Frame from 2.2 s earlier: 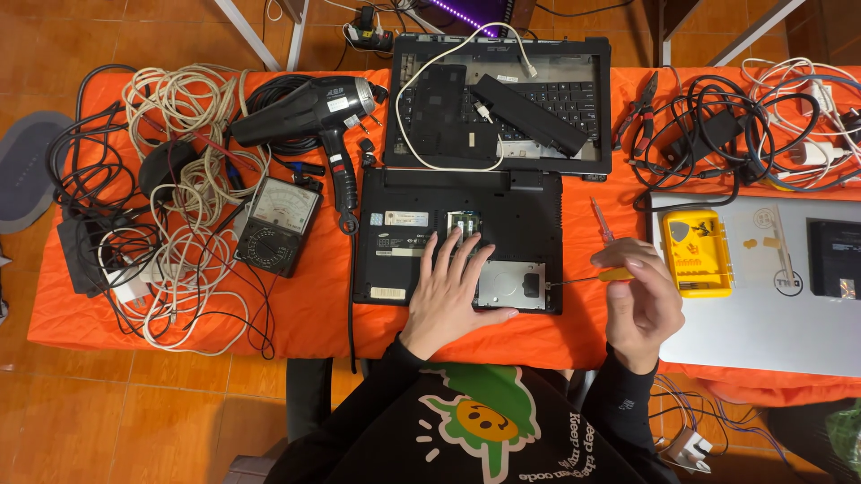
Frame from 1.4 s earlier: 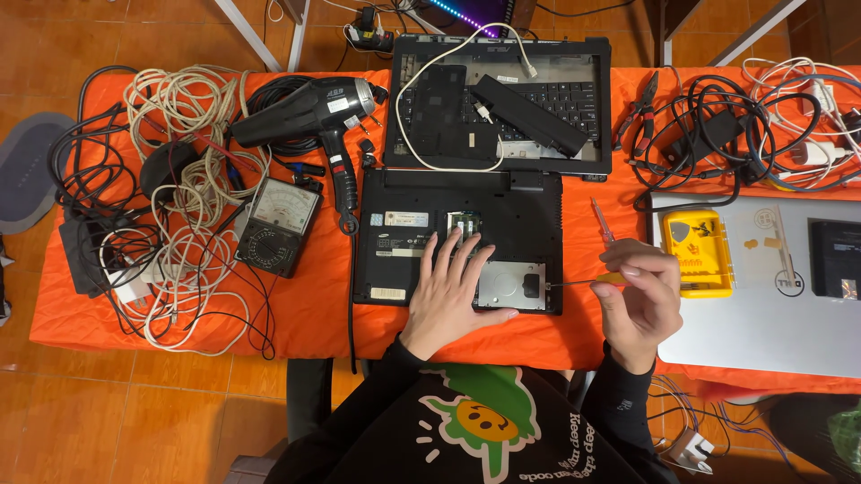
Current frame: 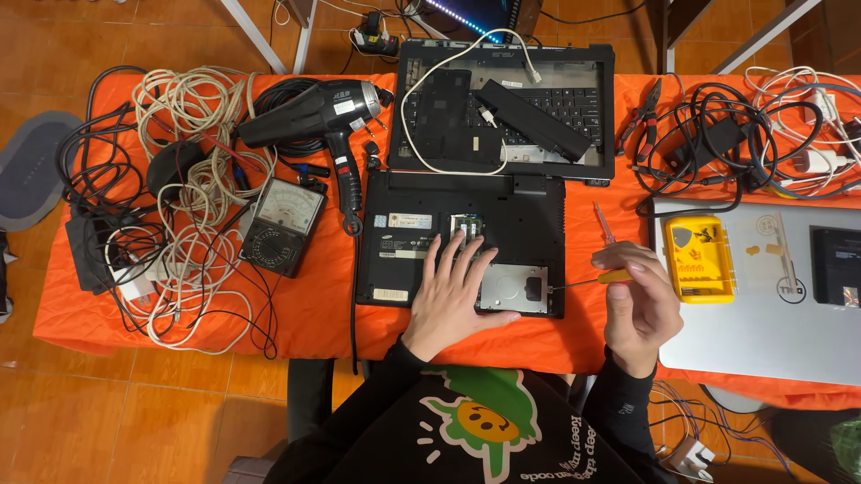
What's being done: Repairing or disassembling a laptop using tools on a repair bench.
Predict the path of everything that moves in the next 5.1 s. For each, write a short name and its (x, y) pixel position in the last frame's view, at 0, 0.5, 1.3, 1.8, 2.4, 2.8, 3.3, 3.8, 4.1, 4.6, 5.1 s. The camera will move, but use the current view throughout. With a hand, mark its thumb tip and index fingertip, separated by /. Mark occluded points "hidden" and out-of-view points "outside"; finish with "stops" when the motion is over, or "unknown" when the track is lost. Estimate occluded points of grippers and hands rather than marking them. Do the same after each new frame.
yellow-handled screwdriver: (605, 277) (606, 280) (607, 280) (605, 281) (607, 280) (605, 282) (605, 282) (604, 281) (605, 277) (618, 267) (638, 268)
left hand: (517, 319)/(487, 249) (516, 319)/(487, 249) (515, 319)/(487, 250) (516, 319)/(488, 250) (517, 319)/(489, 250) (517, 319)/(489, 250) (517, 319)/(488, 250) (516, 320)/(489, 251) (517, 320)/(488, 251) (517, 315)/(470, 240) (521, 307)/(466, 236)
right hand: (608, 282)/(626, 261) (604, 282)/(630, 266) (599, 284)/(629, 271) (593, 285)/(622, 268) (601, 282)/(632, 266) (592, 286)/(624, 268) (591, 282)/(621, 267) (591, 286)/(621, 268) (605, 280)/(625, 257) (616, 272)/(640, 248) (644, 270)/(676, 251)

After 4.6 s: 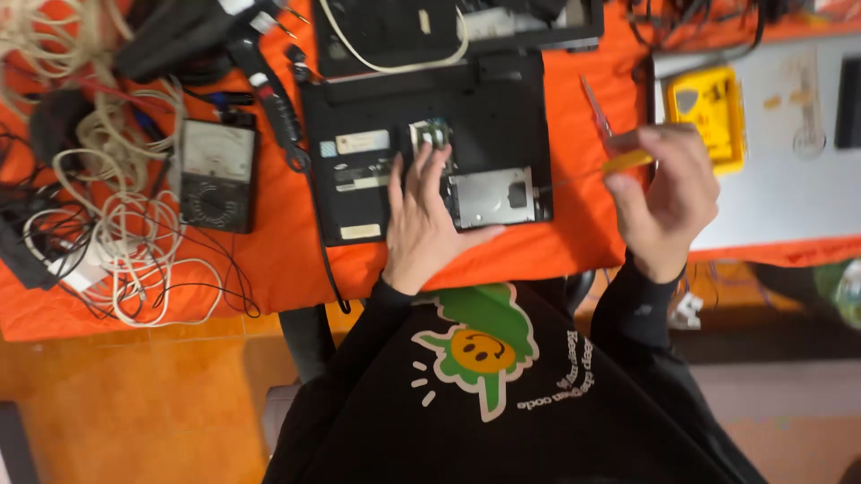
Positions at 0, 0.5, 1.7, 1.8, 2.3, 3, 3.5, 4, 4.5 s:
yellow-handled screwdriver: (616, 164) (639, 160) outside outside (857, 198) (848, 205) (780, 177) (618, 156) (582, 148)
left hand: (501, 229)/(436, 153) (505, 221)/(429, 148) (505, 214)/(465, 148) (504, 217)/(468, 152) (505, 215)/(467, 152) (501, 219)/(466, 155) (495, 229)/(434, 146) (488, 240)/(433, 164) (485, 226)/(427, 161)
right hand: (614, 170)/(644, 136) (647, 162)/(688, 133) outside outside outside outside outside/(834, 256) (657, 159)/(699, 145) (606, 140)/(646, 123)

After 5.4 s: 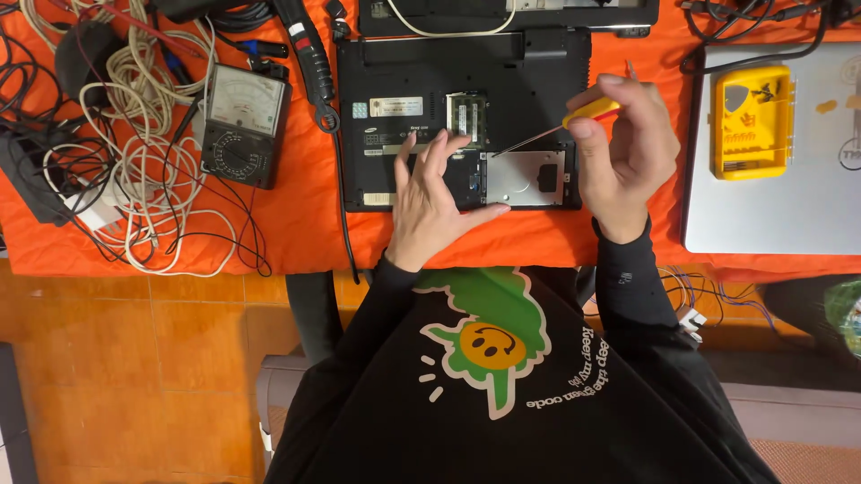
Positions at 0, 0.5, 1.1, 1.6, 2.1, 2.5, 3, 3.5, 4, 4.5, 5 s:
yellow-handled screwdriver: (570, 121) (557, 122) (527, 143) (513, 135) (495, 138) (515, 149) (520, 157) stops
right hand: (573, 119)/(606, 81) (557, 117)/(584, 85) (528, 141)/(537, 111) (494, 148)/(497, 120) (505, 134)/(481, 120) (492, 170)/(496, 157) (501, 169)/(516, 146) (518, 162)/(525, 141) stops

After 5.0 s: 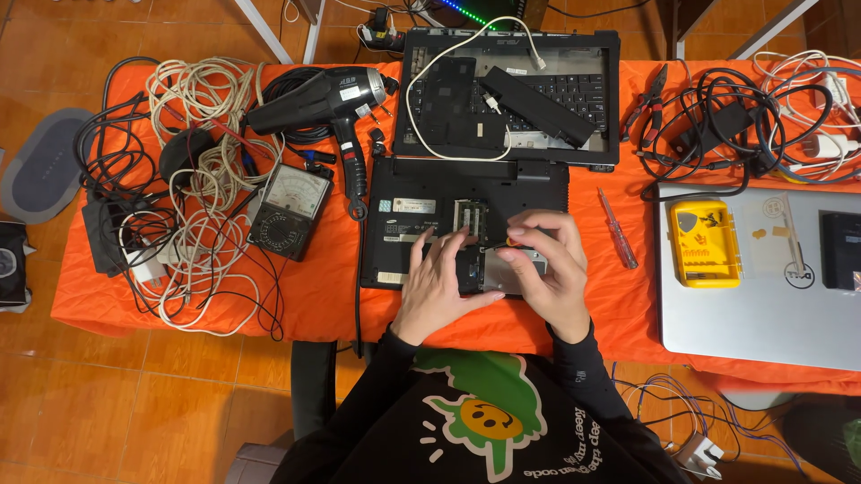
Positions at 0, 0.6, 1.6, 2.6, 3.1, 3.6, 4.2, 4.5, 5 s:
left hand: (501, 298)/(462, 228) (502, 298)/(464, 228) (502, 298)/(463, 230) (501, 298)/(463, 229) (502, 299)/(463, 231) (503, 299)/(464, 230) (503, 299)/(464, 230) (502, 299)/(463, 228) (436, 281)/(423, 224)
right hand: (505, 248)/(512, 230) (497, 249)/(504, 229) (506, 249)/(502, 233) (497, 259)/(503, 242) (493, 264)/(502, 247) (498, 260)/(505, 244) (496, 261)/(504, 245) (507, 250)/(508, 234) (523, 249)/(525, 231)

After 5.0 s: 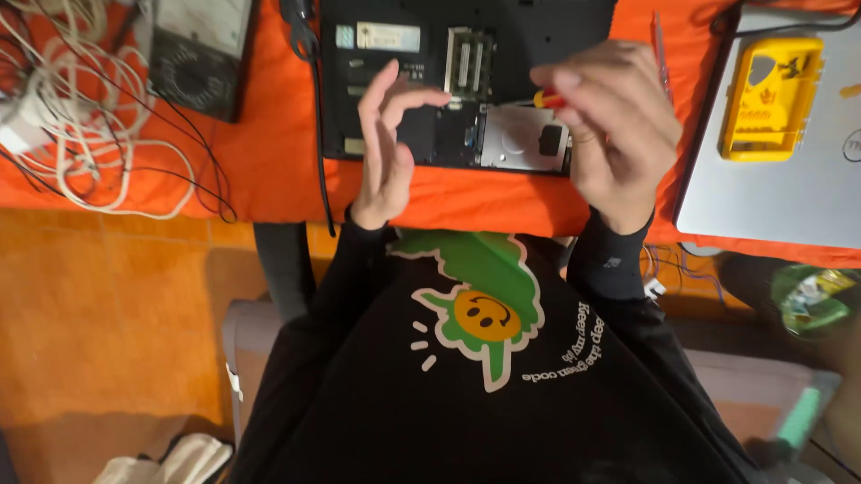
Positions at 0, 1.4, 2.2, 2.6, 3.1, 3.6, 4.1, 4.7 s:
yellow-handled screwdriver: (540, 100) (532, 100) (529, 110) (520, 114) (525, 106) (519, 112) (506, 116) (509, 115)
left hand: (414, 149)/(395, 61) (462, 135)/(432, 76) (465, 140)/(437, 81) (467, 144)/(441, 86) (492, 180)/(443, 83) (492, 186)/(456, 85) stops
right hand: (545, 104)/(553, 74) (532, 107)/(537, 68) (521, 115)/(534, 84) (505, 121)/(518, 90) (522, 107)/(530, 72) (516, 115)/(520, 81) (497, 124)/(509, 100) (497, 125)/(513, 102)

